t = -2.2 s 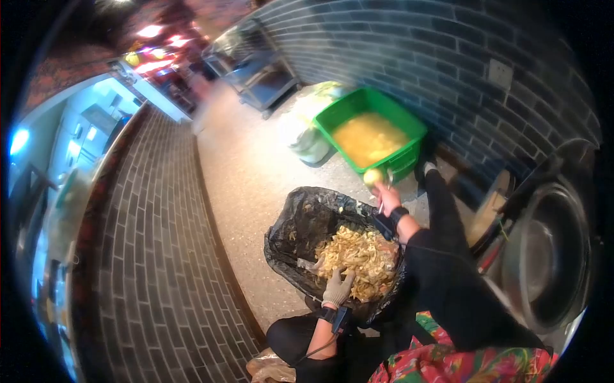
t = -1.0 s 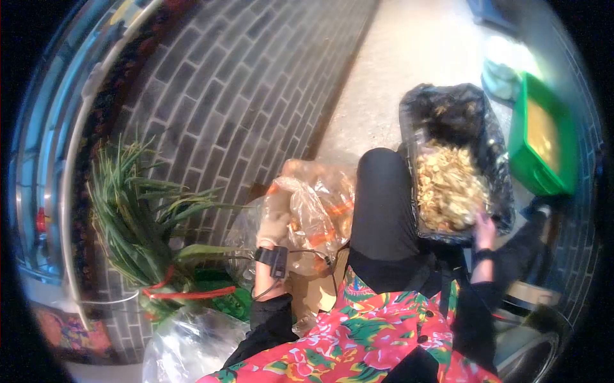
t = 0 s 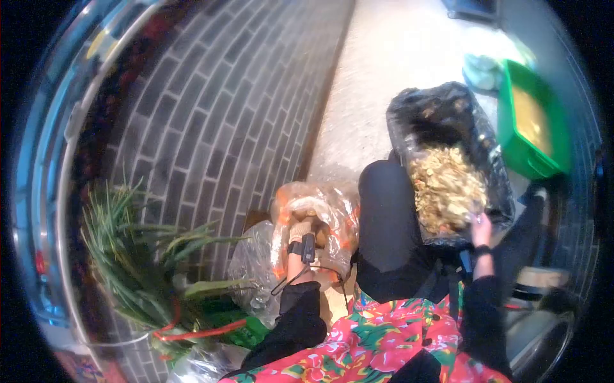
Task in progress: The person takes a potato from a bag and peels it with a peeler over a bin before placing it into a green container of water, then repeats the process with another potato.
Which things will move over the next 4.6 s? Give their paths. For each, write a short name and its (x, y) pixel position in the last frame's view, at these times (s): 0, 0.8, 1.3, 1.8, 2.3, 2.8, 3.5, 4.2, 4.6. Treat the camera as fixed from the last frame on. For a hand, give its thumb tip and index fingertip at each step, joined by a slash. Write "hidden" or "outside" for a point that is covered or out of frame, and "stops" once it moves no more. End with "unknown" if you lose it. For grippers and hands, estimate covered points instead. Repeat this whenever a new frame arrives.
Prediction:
large round potato: hidden hidden hidden (302, 222) (441, 105) (470, 132) (465, 127) (457, 127) (455, 122)
clear and orange plastic potato bag: (315, 230) (302, 232) (302, 229) (301, 214) stops
left hand: (313, 237)/(304, 238) (316, 237)/(306, 235) (313, 237)/(302, 234) (308, 225)/(301, 209) (409, 70)/(445, 88) (462, 108)/(475, 122) (454, 103)/(468, 114) (447, 106)/(460, 116) (445, 100)/(460, 112)

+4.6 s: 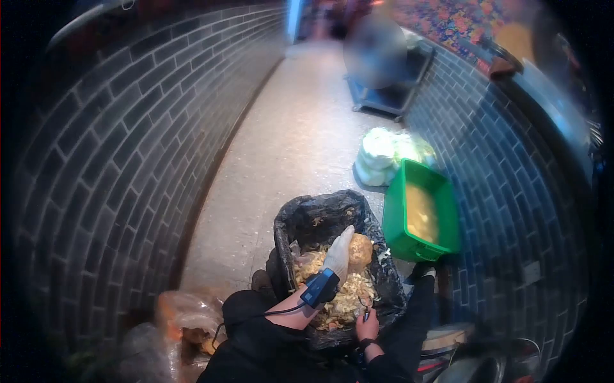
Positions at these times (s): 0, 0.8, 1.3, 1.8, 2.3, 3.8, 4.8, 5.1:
metal vegetable peeler: (366, 307) (365, 308) (366, 308) (392, 236) (396, 233) (367, 251) (372, 236) (385, 229)
large round potato: (358, 250) (355, 261) (372, 239) (372, 234) (379, 234) (361, 222) (353, 217) (350, 213)
left hand: (351, 228)/(364, 239) (346, 239)/(356, 245) (359, 216)/(379, 226) (364, 214)/(377, 222) (376, 217)/(379, 220) (358, 202)/(360, 212) (347, 202)/(355, 204) (344, 200)/(351, 203)
right hand: (361, 315)/(368, 310) (362, 313)/(370, 307) (362, 313)/(369, 310) (401, 248)/(394, 246) (403, 244)/(399, 246) (368, 264)/(372, 265) (383, 251)/(377, 248) (394, 242)/(388, 239)

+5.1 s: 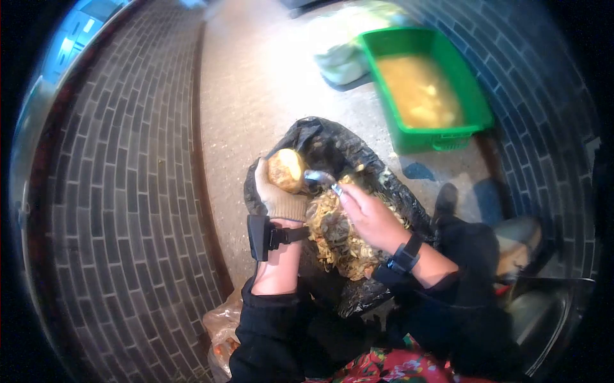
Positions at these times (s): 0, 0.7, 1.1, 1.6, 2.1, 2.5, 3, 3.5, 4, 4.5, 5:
metal vegetable peeler: (324, 180) (331, 177) (325, 194) (340, 167) (328, 184) (329, 188) (334, 173) (324, 189) (337, 172) (334, 170) (319, 200)
large round potato: (285, 169) (305, 180) (295, 180) (303, 175) (305, 180) (291, 170) (307, 176) (288, 171) (304, 169) (313, 178) (292, 171)
left hand: (263, 162)/(280, 155) (280, 165)/(301, 157) (275, 172)/(297, 164) (275, 163)/(297, 156) (276, 168)/(295, 163) (263, 165)/(290, 156) (281, 156)/(305, 155) (258, 165)/(285, 157) (270, 157)/(302, 153) (301, 156)/(313, 161) (264, 161)/(289, 160)
right hand: (344, 196)/(340, 189) (344, 199)/(343, 192) (333, 221)/(335, 209) (354, 188)/(355, 185) (338, 209)/(341, 197) (339, 213)/(340, 202) (347, 195)/(349, 191) (339, 210)/(339, 207) (348, 189)/(348, 187) (344, 194)/(347, 185) (331, 222)/(333, 207)

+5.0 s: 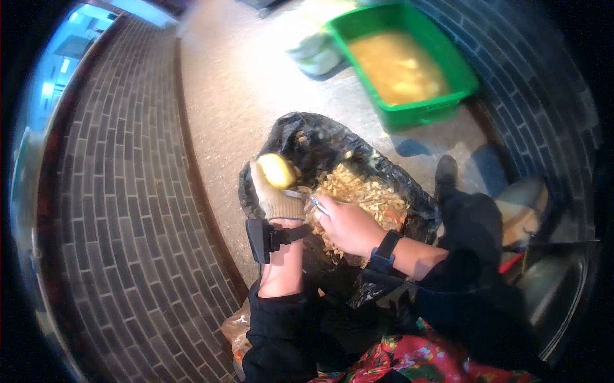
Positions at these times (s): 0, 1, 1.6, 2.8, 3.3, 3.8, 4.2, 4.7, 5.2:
metal vegetable peeler: (304, 196) (318, 199) (325, 159) (326, 157) (311, 186) (317, 175) (313, 180) (314, 182) (324, 161)
large round potato: (275, 171) (288, 179) (299, 170) (305, 171) (290, 179) (281, 172) (291, 174) (278, 171) (293, 172)
left hand: (246, 167)/(271, 161) (273, 165)/(287, 166) (275, 154)/(294, 151) (284, 152)/(309, 155) (268, 168)/(288, 167) (255, 166)/(282, 160) (273, 160)/(293, 163) (251, 164)/(279, 161) (274, 157)/(304, 159)
right hand: (319, 216)/(320, 200) (326, 216)/(328, 199) (341, 182)/(342, 164) (348, 184)/(341, 162) (339, 217)/(330, 188) (341, 205)/(332, 182) (340, 215)/(329, 186) (340, 210)/(328, 183) (351, 190)/(337, 162)

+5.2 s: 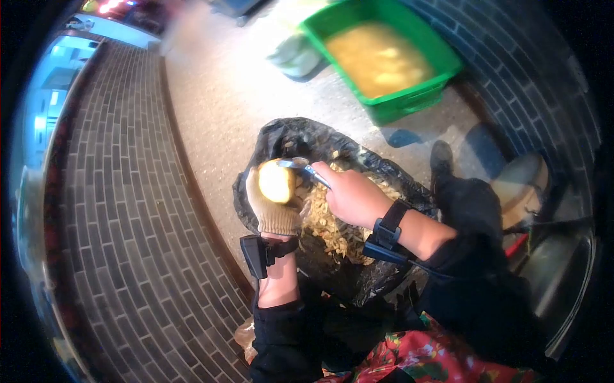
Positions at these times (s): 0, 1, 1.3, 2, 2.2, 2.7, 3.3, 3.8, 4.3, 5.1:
metal vegetable peeler: (302, 168) (302, 180) (302, 168) (304, 167) (303, 171) (297, 208) (303, 165) (303, 167) (295, 184) (302, 165)
large round potato: (275, 182) (260, 183) (273, 180) (287, 185) (288, 187) (268, 183) (278, 183) (287, 185) (280, 185) (281, 181)
left hand: (255, 169)/(285, 168) (229, 186)/(255, 169) (249, 171)/(278, 163) (273, 164)/(290, 166) (272, 165)/(287, 168) (247, 173)/(266, 173) (251, 169)/(278, 165) (268, 164)/(283, 164) (258, 173)/(278, 169) (260, 165)/(283, 165)
right hand: (333, 193)/(317, 167) (334, 206)/(315, 185) (331, 190)/(318, 168) (335, 192)/(322, 169) (332, 196)/(320, 173) (324, 233)/(312, 208) (333, 190)/(319, 168) (334, 195)/(322, 171) (326, 208)/(319, 191) (334, 190)/(319, 165)

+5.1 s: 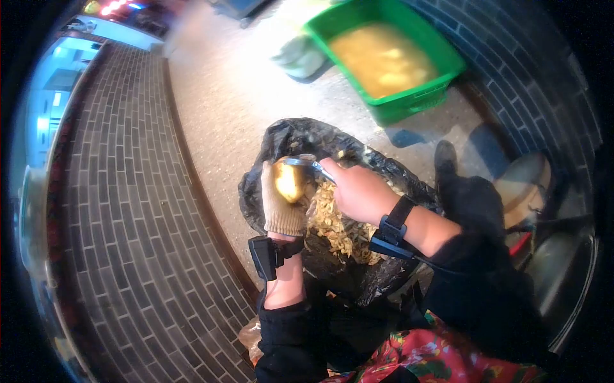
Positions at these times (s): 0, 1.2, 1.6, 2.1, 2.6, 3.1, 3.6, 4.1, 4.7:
metal vegetable peeler: (309, 164) (310, 165) (305, 175) (300, 209) (308, 167) (302, 206) (306, 169) (297, 194) (318, 151)
large round potato: (288, 180) (285, 183) (287, 187) (266, 188) (287, 184) (265, 184) (282, 185) (269, 190) (289, 193)
left hand: (267, 164)/(290, 164) (265, 165)/(285, 163) (265, 171)/(283, 168) (239, 191)/(264, 174) (260, 173)/(296, 163) (238, 185)/(267, 166) (256, 173)/(289, 164) (240, 194)/(264, 172) (267, 189)/(285, 179)
right hand: (341, 189)/(326, 164) (341, 190)/(324, 165) (334, 207)/(324, 180) (332, 230)/(317, 207) (339, 195)/(324, 168) (333, 226)/(317, 204) (337, 196)/(322, 170) (329, 222)/(317, 195) (333, 170)/(330, 153)

